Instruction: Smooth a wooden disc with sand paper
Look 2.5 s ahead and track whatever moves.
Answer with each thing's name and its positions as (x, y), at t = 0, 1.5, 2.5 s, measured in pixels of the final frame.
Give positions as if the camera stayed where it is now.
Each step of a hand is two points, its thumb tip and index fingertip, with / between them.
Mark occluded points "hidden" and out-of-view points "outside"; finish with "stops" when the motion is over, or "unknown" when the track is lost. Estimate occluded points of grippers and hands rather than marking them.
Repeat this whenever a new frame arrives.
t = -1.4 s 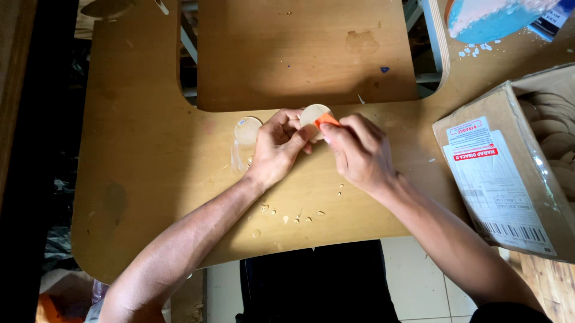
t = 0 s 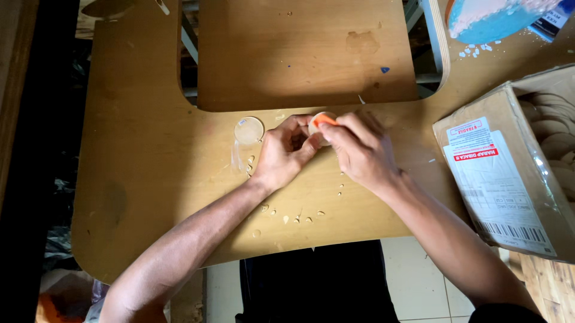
round wooden disc: (321, 127) (315, 121) (312, 117)
left hand: (318, 139)/(318, 124) (307, 131)/(310, 118) (305, 127)/(306, 113)

